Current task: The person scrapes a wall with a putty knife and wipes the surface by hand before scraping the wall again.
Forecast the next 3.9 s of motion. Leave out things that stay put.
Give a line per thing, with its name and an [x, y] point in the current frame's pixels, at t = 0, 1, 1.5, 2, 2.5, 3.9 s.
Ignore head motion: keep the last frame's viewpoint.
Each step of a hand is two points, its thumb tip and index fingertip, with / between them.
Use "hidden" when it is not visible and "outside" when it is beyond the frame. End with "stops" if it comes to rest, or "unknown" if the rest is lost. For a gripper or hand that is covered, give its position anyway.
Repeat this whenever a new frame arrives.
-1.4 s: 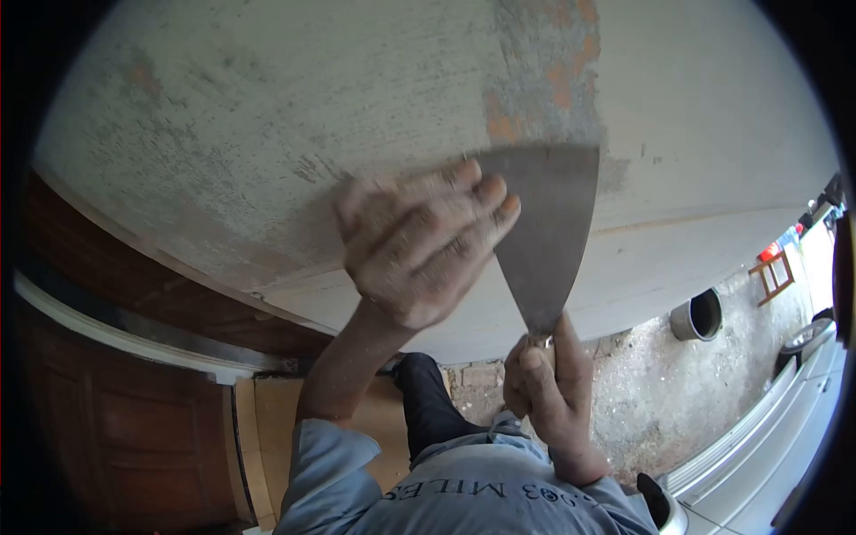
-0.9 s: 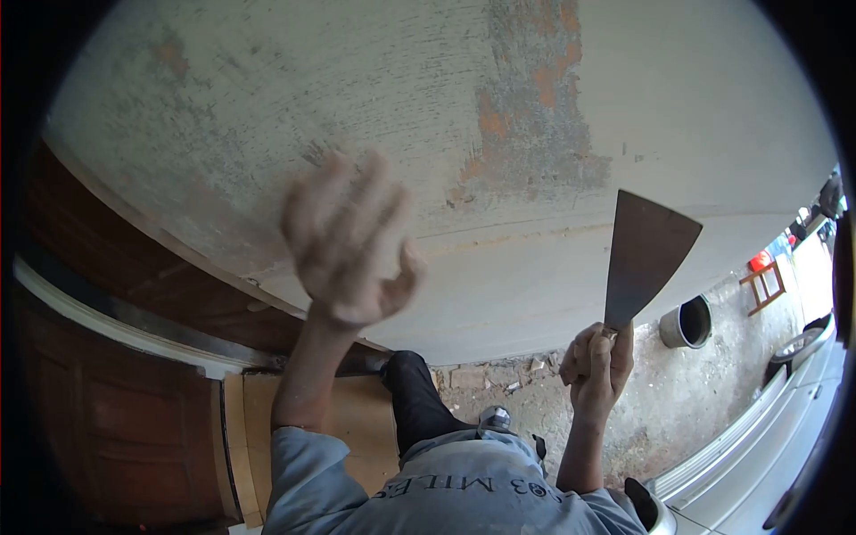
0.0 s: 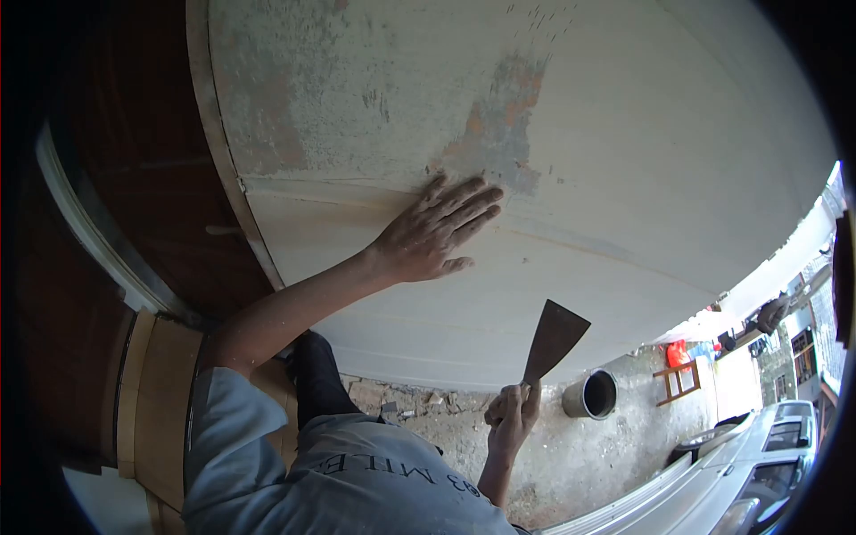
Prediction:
wide metal putty knife: [547, 349] [525, 333] [515, 306] [508, 280] [495, 291] [513, 257]
left hand: [476, 259]/[501, 200] [457, 254]/[466, 216] [401, 297]/[397, 294] [467, 289]/[474, 256] [476, 301]/[491, 268] [502, 249]/[511, 249]
right hand: [514, 387]/[530, 368] [498, 378]/[505, 361] [490, 351]/[494, 334] [486, 340]/[482, 315] [479, 348]/[473, 322] [508, 304]/[489, 287]

